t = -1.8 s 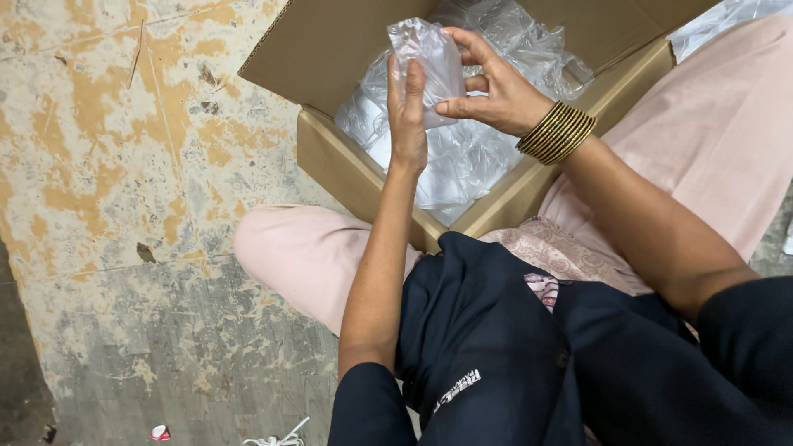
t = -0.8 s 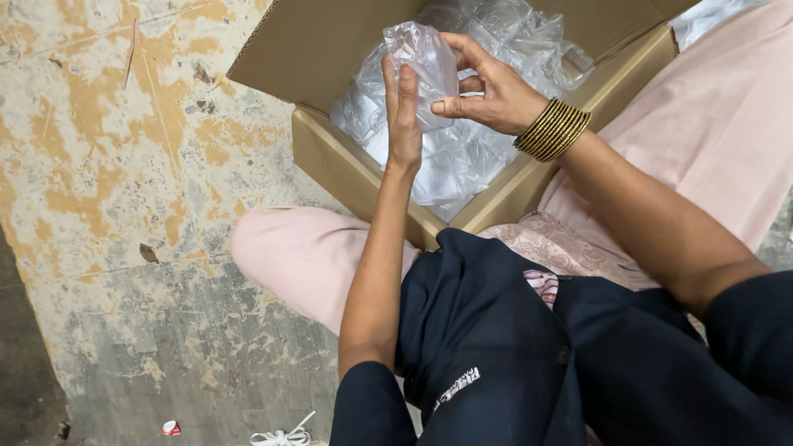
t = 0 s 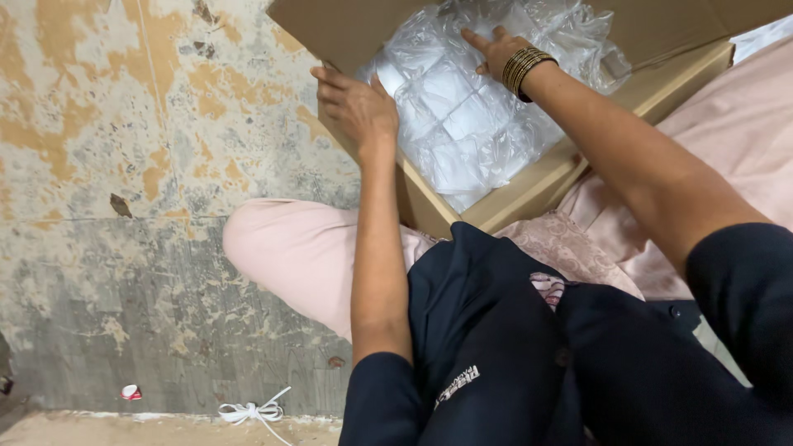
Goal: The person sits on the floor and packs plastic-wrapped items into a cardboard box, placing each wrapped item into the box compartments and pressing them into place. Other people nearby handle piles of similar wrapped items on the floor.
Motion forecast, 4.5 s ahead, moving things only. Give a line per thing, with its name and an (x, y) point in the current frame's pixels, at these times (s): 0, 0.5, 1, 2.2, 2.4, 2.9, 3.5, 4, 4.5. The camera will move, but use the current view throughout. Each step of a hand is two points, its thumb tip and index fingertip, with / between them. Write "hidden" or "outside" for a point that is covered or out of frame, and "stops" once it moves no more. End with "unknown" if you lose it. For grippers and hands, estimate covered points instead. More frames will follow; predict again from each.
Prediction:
plastic-wrapped clear container: (451, 168) (449, 170) (458, 64) (467, 85) (457, 79) (439, 60) (427, 60) (430, 48) (439, 47)
left hand: (374, 77)/(310, 67) (358, 79)/(316, 62) (424, 82)/(441, 71) (420, 44)/(434, 0) (418, 32)/(434, 0) (437, 38)/outside (415, 50)/(413, 17) (417, 46)/outside (402, 34)/(406, 0)
right hand: (470, 71)/(456, 25) (466, 199)/(425, 146) (474, 130)/(487, 67) (500, 47)/(489, 19) (495, 41)/(497, 8) (483, 34)/(478, 13) (481, 34)/(477, 7) (459, 41)/(454, 16) (488, 41)/(482, 18)

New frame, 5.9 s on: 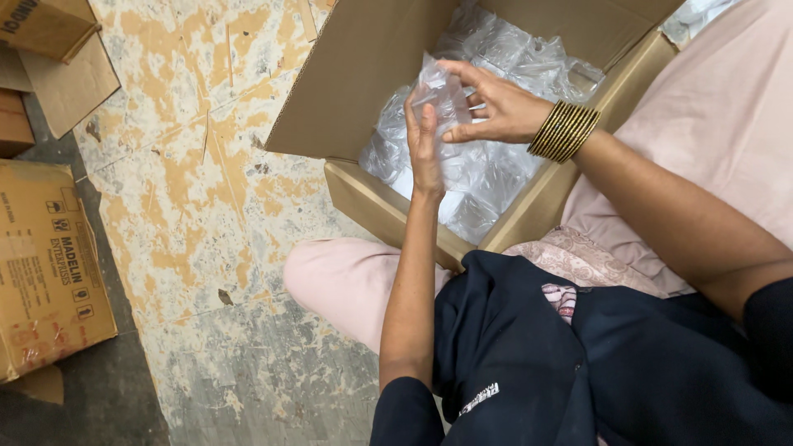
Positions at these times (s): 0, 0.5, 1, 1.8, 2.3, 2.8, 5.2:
plastic-wrapped clear container: (441, 109) (436, 106) (435, 109) (447, 61) hidden hidden hidden
left hand: (426, 109)/(427, 82) (417, 108)/(422, 85) (396, 118)/(396, 89) (380, 175)/(334, 165) (326, 165)/(279, 168) (481, 216)/(465, 190) (445, 275)/(436, 261)
right hand: (447, 140)/(435, 63) (447, 137)/(443, 73) (438, 117)/(439, 58) (414, 104)/(416, 45) (483, 144)/(472, 105) (636, 40)/(633, 11) (577, 62)/(584, 30)

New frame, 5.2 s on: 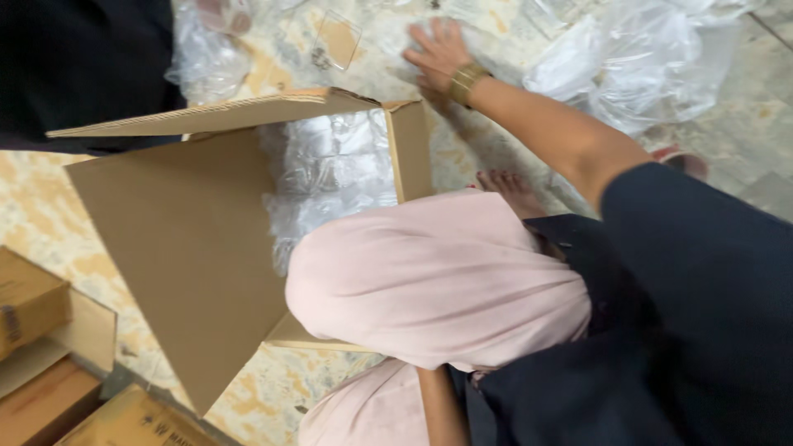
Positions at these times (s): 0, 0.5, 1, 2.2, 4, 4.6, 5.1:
plastic-wrapped clear container: (406, 43) (484, 99) hidden hidden hidden hidden hidden
plastic-wrapped whitish square item: hidden hidden (490, 96) (370, 299) hidden hidden hidden
left hand: (440, 303)/(428, 290) (437, 291)/(426, 278) (329, 331)/(294, 318) (356, 332)/(315, 307) (298, 312)/(286, 303) (296, 332)/(284, 327) (303, 312)/(294, 305)

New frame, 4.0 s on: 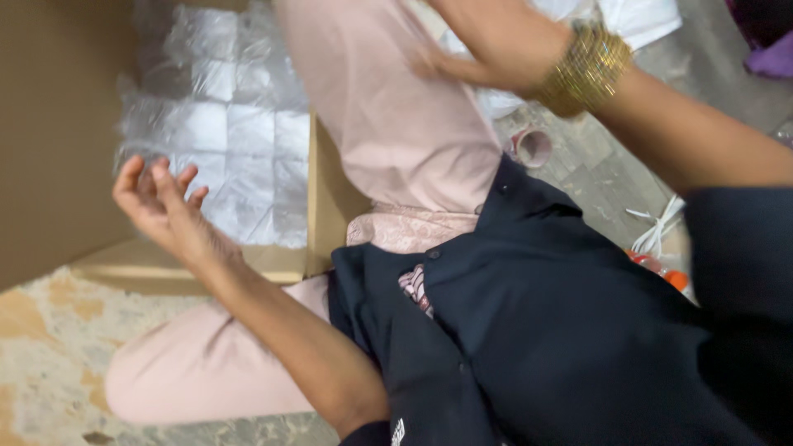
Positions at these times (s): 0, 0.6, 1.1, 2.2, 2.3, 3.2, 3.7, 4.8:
thin clear plastic bag: hidden hidden hidden (585, 115) (542, 47) (205, 144) (211, 171) (224, 183)
left hand: (155, 170)/(136, 162) (148, 188)/(128, 186) (154, 201)/(140, 196) (189, 163)/(157, 151) (174, 162)/(156, 140) (192, 188)/(166, 180) (188, 181)/(201, 187) (212, 182)/(212, 177)

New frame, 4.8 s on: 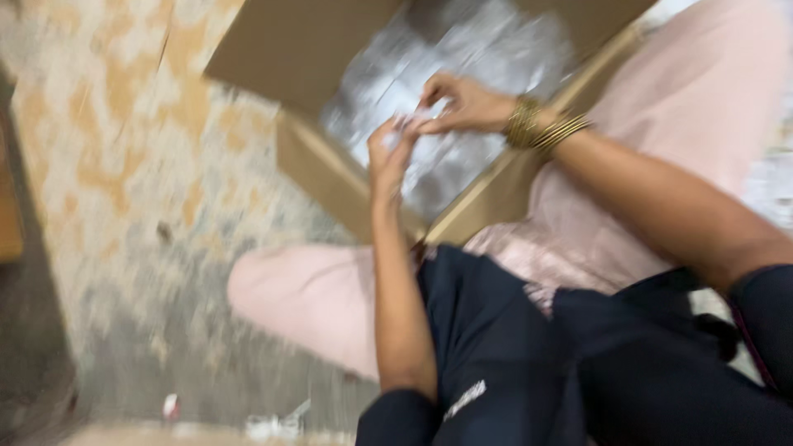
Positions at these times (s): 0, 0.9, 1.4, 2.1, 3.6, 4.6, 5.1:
left hand: (407, 129)/(406, 124) (392, 112)/(407, 116) (422, 118)/(411, 137) (403, 110)/(403, 117) (426, 119)/(415, 125) (405, 111)/(407, 121) (403, 111)/(407, 115)
right hand: (421, 132)/(417, 108) (430, 123)/(427, 123) (429, 96)/(428, 101) (418, 110)/(415, 108) (427, 91)/(425, 94) (428, 101)/(425, 100) (426, 97)/(426, 93)

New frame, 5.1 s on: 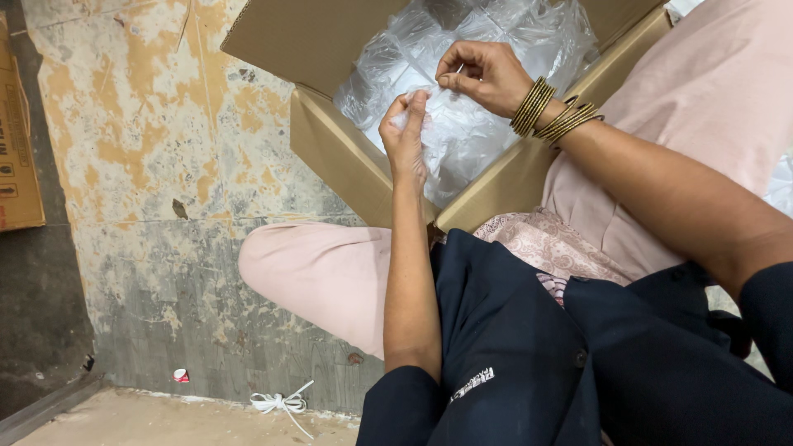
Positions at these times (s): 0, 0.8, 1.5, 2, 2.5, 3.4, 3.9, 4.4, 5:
thin clear plastic bag: (436, 121) (433, 127) (435, 127) (435, 127) (447, 124) (439, 128) (429, 131) (441, 133) (407, 136)
left hand: (420, 95)/(423, 100) (427, 97)/(430, 88) (431, 100)/(427, 100) (433, 100)/(426, 110) (432, 123)/(434, 105) (416, 102)/(402, 96) (400, 99)/(417, 87) (418, 102)/(419, 95) (442, 122)/(429, 115)
right hand: (444, 81)/(444, 77) (436, 101)/(432, 93) (445, 87)/(443, 84) (444, 80)/(443, 85) (458, 49)/(453, 61) (450, 103)/(445, 90) (445, 101)/(432, 86) (445, 95)/(431, 92) (428, 126)/(435, 133)

